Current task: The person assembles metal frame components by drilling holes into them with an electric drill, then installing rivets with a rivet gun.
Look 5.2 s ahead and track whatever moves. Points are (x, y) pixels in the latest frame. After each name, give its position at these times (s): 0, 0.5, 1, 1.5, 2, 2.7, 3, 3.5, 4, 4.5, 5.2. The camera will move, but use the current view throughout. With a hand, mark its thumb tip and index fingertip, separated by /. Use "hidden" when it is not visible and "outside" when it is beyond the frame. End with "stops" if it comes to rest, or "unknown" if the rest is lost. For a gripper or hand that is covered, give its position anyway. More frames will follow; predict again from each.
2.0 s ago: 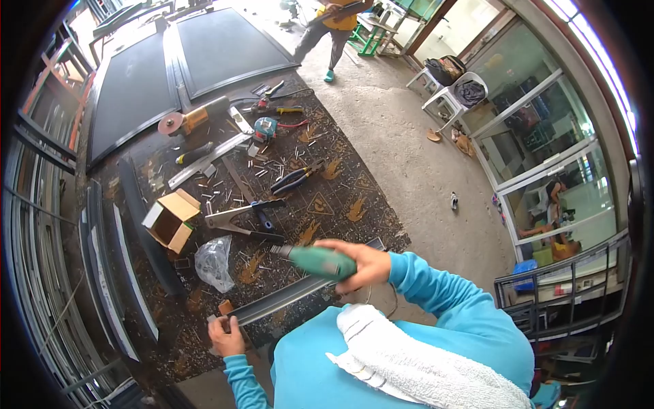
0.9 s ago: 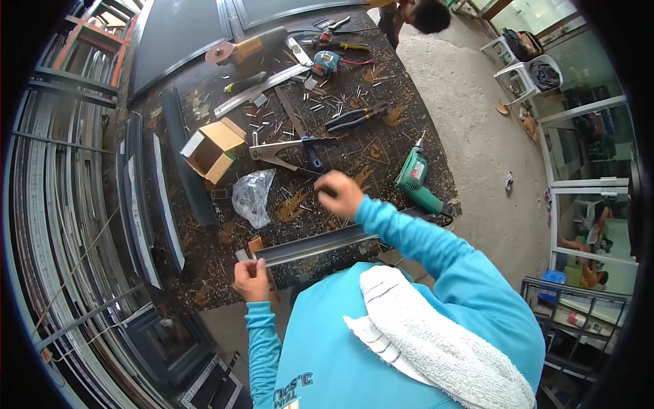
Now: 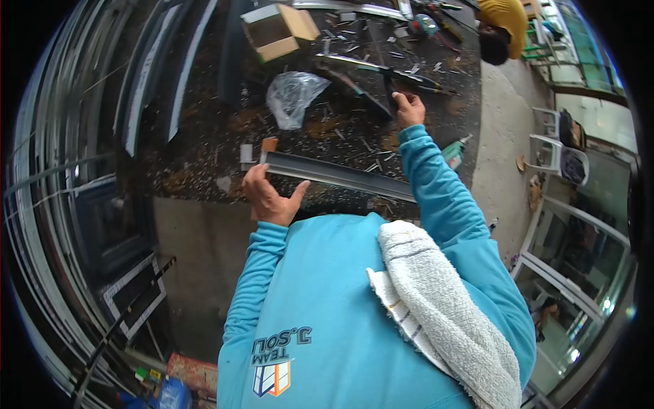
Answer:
flat file with blue and black handle: (385, 74) (485, 121) hidden hidden hidden (448, 202) (404, 183) (493, 177) hidden hidden hidden
dark grey aluminium frame profile: (342, 177) (351, 178) (341, 176) (329, 175) (377, 186) (387, 189) (385, 183) (401, 193) (414, 197) (411, 197) (407, 196)
left hand: (305, 183)/(266, 164) (288, 171)/(256, 172) (285, 172)/(254, 171) (283, 170)/(256, 177) (279, 164)/(251, 156) (329, 188)/(325, 160) (320, 178)/(320, 153) (342, 190)/(345, 167) (351, 195)/(355, 174) (354, 193)/(359, 173) (352, 188)/(356, 170)
right hand: (395, 91)/(397, 93) (540, 132)/(539, 128) (359, 200)/(360, 168) (347, 192)/(348, 177) (371, 206)/(377, 182) (440, 197)/(444, 190) (389, 176)/(393, 178) (441, 202)/(453, 175) (534, 263)/(540, 209) (449, 192)/(447, 168) (408, 197)/(412, 188)

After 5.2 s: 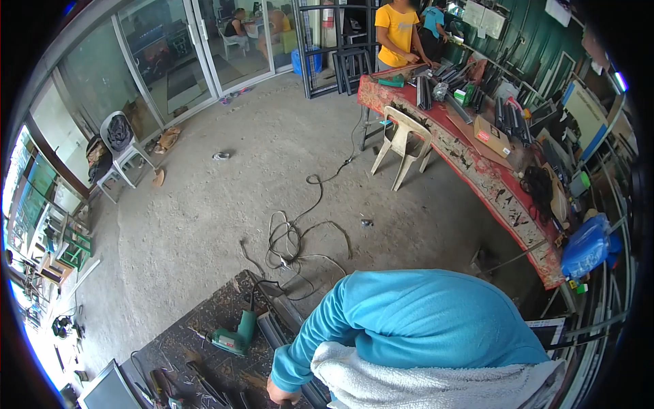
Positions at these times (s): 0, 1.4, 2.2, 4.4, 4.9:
flat file with blue and black handle: hidden (167, 265) (179, 283) hidden hidden
dark grey aluminium frame profile: (276, 335) (304, 368) (296, 361) hidden hidden
left hand: (311, 380)/(299, 386) (318, 379)/(300, 395) (309, 364)/(294, 379) unknown
right hand: outside (152, 262)/(152, 272) (174, 281)/(175, 288) unknown

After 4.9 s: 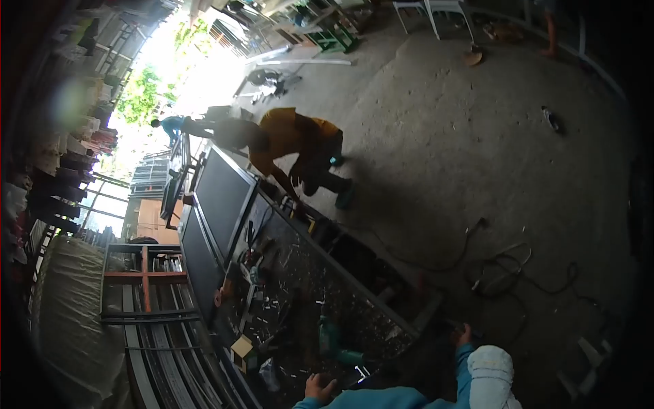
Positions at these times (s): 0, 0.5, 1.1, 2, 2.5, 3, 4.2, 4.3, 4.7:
flat file with blue and black handle: hidden hidden hidden (477, 354) (373, 242) (464, 284) (326, 305) (278, 349) outside
dark grey aluminium frame profile: hidden (346, 382) (348, 382) (345, 384) (345, 383) (341, 380) (303, 398) (298, 400) (292, 402)
left hand: (336, 382)/(324, 376) (339, 383)/(330, 379) (338, 383)/(330, 379) (337, 383)/(330, 379) (338, 382)/(331, 379) (340, 381)/(333, 377) (311, 394)/(302, 390) (298, 400)/(289, 397) (296, 408)/(291, 397)
right hand: (468, 323)/(464, 322) (481, 353)/(475, 355) (476, 351)/(472, 353) (471, 343)/(470, 345) (368, 242)/(365, 240) (459, 281)/(459, 279) (333, 313)/(330, 297) (276, 353)/(274, 339) outside

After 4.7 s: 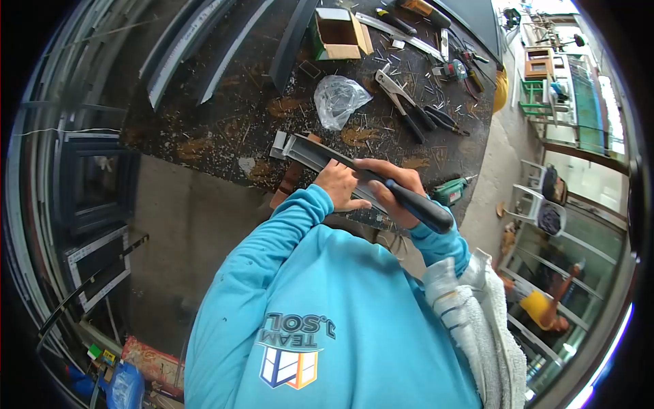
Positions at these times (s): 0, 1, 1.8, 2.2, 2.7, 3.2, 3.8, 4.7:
flat file with blue and black handle: (370, 178) (313, 136) (330, 154) (321, 189) (335, 171) (420, 138) (407, 139) (396, 166)
dark grey aluminium frame profile: (356, 184) (354, 185) (358, 185) (330, 164) (330, 163) (352, 180) (353, 195) (362, 186)
small aluminium angle bracket: (277, 154) (277, 154) (277, 154) (277, 154) (277, 154) (277, 154) (279, 140) hidden
left hand: (365, 204)/(359, 175) (366, 186)/(370, 164) (364, 183)/(370, 170) (361, 182)/(367, 173) (358, 182)/(364, 175) (343, 187)/(342, 170) (294, 154)/(299, 151) (374, 204)/(381, 190)
right hand: (372, 185)/(361, 159) (285, 137)/(270, 132) (302, 149)/(281, 139) (293, 188)/(277, 166) (309, 166)/(295, 147) (410, 140)/(401, 124) (398, 153)/(397, 142) (414, 204)/(414, 175)

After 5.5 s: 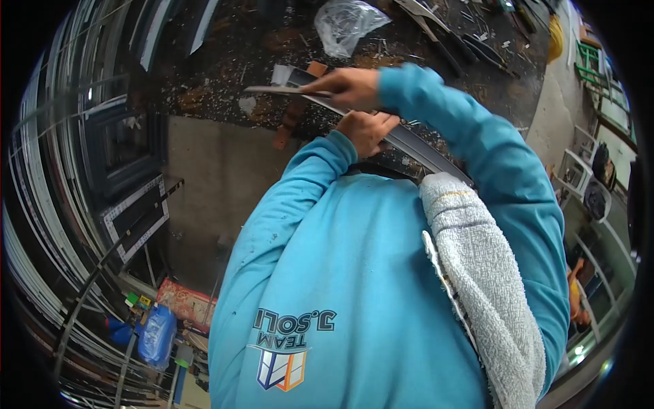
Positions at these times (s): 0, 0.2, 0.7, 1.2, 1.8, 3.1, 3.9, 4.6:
flat file with blue and black handle: (312, 93) (253, 64) (421, 93) (425, 103) stops
dark grey aluminium frame profile: (388, 131) (382, 124) (368, 116) (375, 118) (388, 130) (361, 137) (392, 137) (406, 137)
left hand: (389, 149)/(394, 123) (389, 145)/(400, 120) (272, 90)/(269, 79) (274, 90)/(273, 83) (285, 90)/(289, 86) (306, 66)/(284, 64) (328, 83)/(308, 75) (245, 88)/(237, 80)
right hand: (331, 102)/(299, 96) (292, 83)/(252, 63) (429, 129)/(426, 97) (358, 120)/(362, 93) (349, 123)/(361, 96) (511, 170)/(520, 171) (510, 170)/(519, 169) (519, 181)/(520, 173)

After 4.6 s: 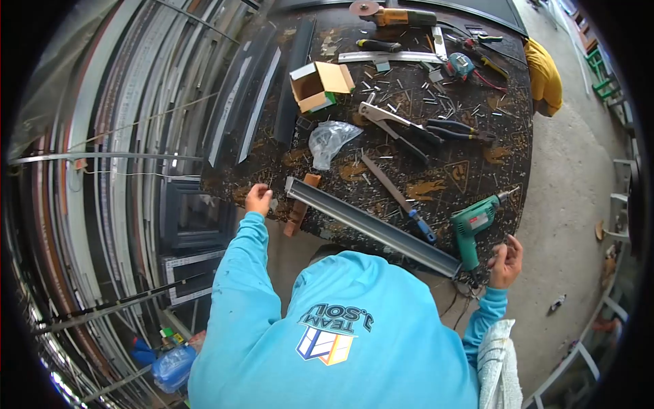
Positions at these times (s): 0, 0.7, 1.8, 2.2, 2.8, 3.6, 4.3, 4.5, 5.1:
green electric drill: (473, 221) (473, 221) (473, 221) (473, 221) (473, 221) (495, 218) (469, 287) (437, 275) (341, 245)
dark grey aluminium frame profile: (373, 226) (361, 215) (366, 223) (371, 225) (374, 223) (367, 231) (364, 219) (366, 220) (355, 218)
small aluminium angle bracket: hidden (286, 190) (303, 220) (303, 220) (303, 220) (303, 220) hidden hidden hidden
left hand: (270, 192)/(266, 186) (279, 188)/(282, 175) (302, 218)/(301, 213) (302, 220)/(301, 215) (300, 218)/(298, 212) (298, 226)/(298, 222) (339, 227)/(341, 226) (358, 235)/(359, 233) (295, 205)/(289, 207)
right hand: (501, 248)/(504, 238) (324, 219)/(321, 192) (360, 239)/(348, 204) (368, 242)/(355, 208) (363, 233)/(349, 203) (471, 234)/(512, 218) (445, 327)/(479, 275) (419, 322)/(451, 259) (344, 273)/(341, 220)

